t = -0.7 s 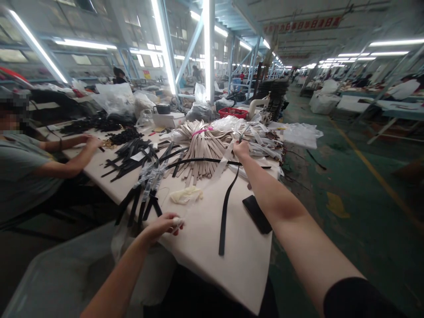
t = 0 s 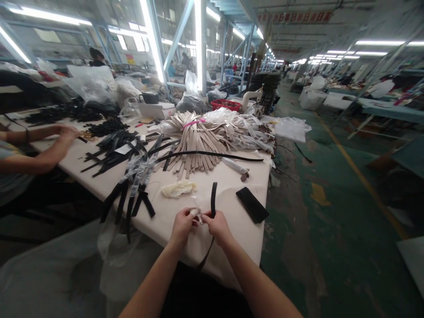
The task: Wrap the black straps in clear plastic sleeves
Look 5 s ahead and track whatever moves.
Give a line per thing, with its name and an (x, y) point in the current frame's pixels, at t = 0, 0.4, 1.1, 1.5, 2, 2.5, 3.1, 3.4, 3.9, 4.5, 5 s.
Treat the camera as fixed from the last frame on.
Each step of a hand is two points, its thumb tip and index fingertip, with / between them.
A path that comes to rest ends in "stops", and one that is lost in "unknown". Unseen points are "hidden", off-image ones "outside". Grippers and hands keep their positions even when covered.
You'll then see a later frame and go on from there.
black strap: (213, 231) (215, 238) (214, 239) (213, 240) (220, 240) (223, 253) (221, 248) (214, 244) (226, 242) (225, 220) (234, 235)
clear plastic sleeve: (215, 200) (219, 197) (222, 198) (221, 199) (217, 194) (218, 195) (215, 196) (205, 192) (190, 193) (168, 196) (180, 198)
left hand: (199, 211)/(200, 211) (198, 213)/(196, 209) (196, 210)/(196, 212) (200, 217)/(201, 216) (196, 208)/(196, 210) (195, 204)/(196, 205) (204, 211)/(205, 215) (195, 203)/(197, 205) (202, 209)/(203, 210) (197, 209)/(199, 208) (214, 217)/(217, 220)
right hand: (200, 214)/(201, 218) (203, 217)/(205, 224) (206, 221)/(205, 221) (210, 225)/(203, 221) (216, 215)/(209, 224) (208, 218)/(201, 229) (203, 217)/(201, 229) (201, 217)/(200, 228) (206, 222)/(204, 231) (215, 219)/(214, 229) (219, 224)/(218, 234)

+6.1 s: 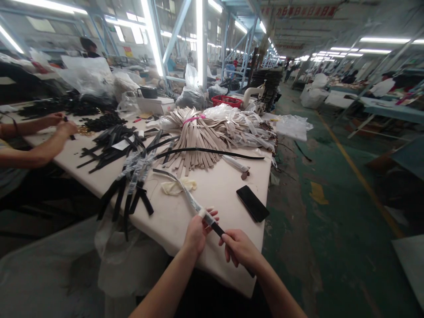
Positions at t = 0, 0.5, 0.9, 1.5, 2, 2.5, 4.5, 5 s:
black strap: (199, 210) (197, 207) (194, 204) (195, 202) (196, 216) (200, 219) (152, 165) (152, 165)
clear plastic sleeve: (184, 190) (191, 198) (192, 202) (200, 209) (205, 225) (208, 228) (152, 170) (152, 170)
black strap: (213, 151) (213, 151) (213, 151) (213, 151) (213, 151) (213, 151) (203, 142) (214, 183)
left hand: (209, 211)/(213, 212) (215, 217)/(219, 220) (215, 221)/(218, 223) (215, 223)/(219, 223) (181, 186)/(185, 187) (187, 185)/(191, 185) unknown
right hand: (221, 235)/(219, 244) (222, 235)/(219, 246) (220, 237)/(220, 249) (218, 235)/(219, 250) (228, 235)/(223, 231) (175, 179)/(175, 183) (228, 143)/(230, 142) (216, 182)/(214, 174)

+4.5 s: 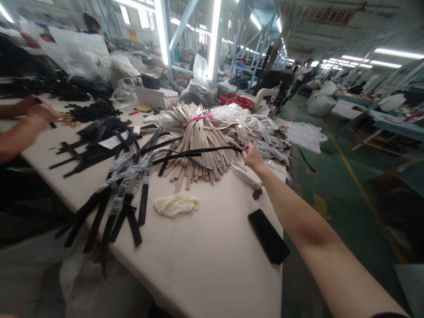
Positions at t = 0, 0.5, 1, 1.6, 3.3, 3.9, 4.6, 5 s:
black strap: (212, 149) (233, 224) (257, 277) outside outside outside (232, 254) outside
clear plastic sleeve: hidden hidden hidden hidden outside outside (174, 246) (205, 223)
right hand: (242, 154)/(243, 152) (230, 212)/(227, 198) (218, 282)/(211, 261) (208, 290)/(199, 295) outside/(161, 304) (202, 275)/(197, 265) (212, 178)/(215, 170) (197, 285)/(197, 287)

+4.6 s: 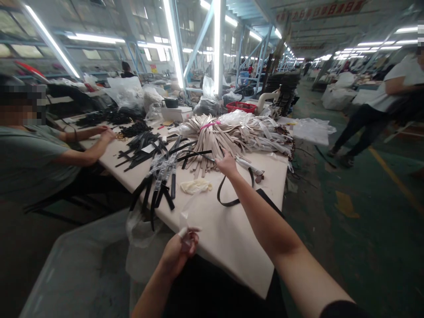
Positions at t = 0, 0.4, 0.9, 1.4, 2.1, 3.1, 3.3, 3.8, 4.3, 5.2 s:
black strap: (232, 203) (253, 241) (257, 244) (256, 244) (255, 245) (255, 242) (248, 237) (234, 241) stops
clear plastic sleeve: (195, 196) (214, 187) (215, 187) (216, 185) (214, 186) (213, 186) (210, 189) (187, 186) (197, 195) (195, 193)
left hand: (191, 229)/(198, 230) (211, 211)/(216, 209) (211, 209)/(211, 212) (208, 207)/(208, 208) (206, 207)/(208, 209) (208, 216)/(210, 219) (201, 210)/(201, 210) (200, 211)/(203, 213) (207, 214)/(214, 218) (213, 215)/(219, 217)
right hand: (217, 158)/(219, 154) (210, 220)/(210, 223) (213, 215)/(215, 215) unknown

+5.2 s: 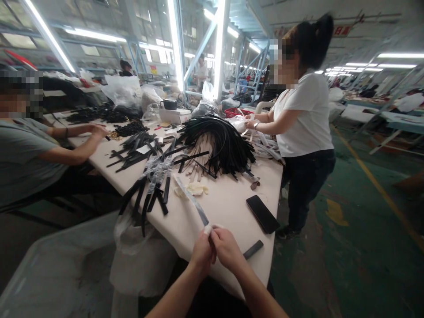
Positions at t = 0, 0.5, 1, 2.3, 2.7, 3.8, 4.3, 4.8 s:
black strap: (170, 169) (170, 169) (170, 169) (170, 169) (170, 169) (170, 169) (166, 169) (154, 171)
clear plastic sleeve: (169, 174) (169, 174) (169, 174) (169, 174) (169, 174) (169, 174) (165, 173) (153, 175)
black strap: (229, 252) (221, 247) (217, 233) (208, 233) (211, 241) (182, 207) (171, 184) (149, 188)
clear plastic sleeve: (191, 198) (198, 203) (202, 200) (214, 250) (219, 265) (185, 194) (166, 169) (147, 173)
left hand: (209, 221)/(215, 223) (207, 216)/(211, 216) (210, 219)/(213, 217) (191, 187)/(198, 189) (203, 204)/(207, 210) (191, 189)/(192, 181) (158, 164)/(152, 164) (152, 175)/(147, 163)
right hand: (210, 232)/(210, 247) (213, 231)/(209, 243) (213, 229)/(212, 243) (196, 208)/(193, 217) (203, 193)/(201, 192) (187, 173)/(188, 178) unknown

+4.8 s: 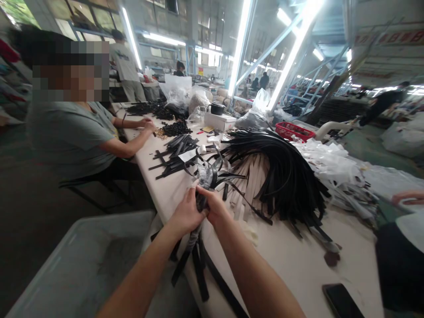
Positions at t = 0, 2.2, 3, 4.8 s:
bunch of sleeved black straps: (201, 201) (104, 289) stops
single sleeved black strap: hidden (211, 178) outside hidden
translucent white plastic bag: (157, 291) (157, 291) (157, 291) (147, 295)
left hand: (205, 210)/(200, 190) outside/(116, 308) outside (171, 277)/(172, 263)
right hand: (194, 190)/(194, 188) (214, 186)/(213, 190) (114, 246)/(118, 245) unknown

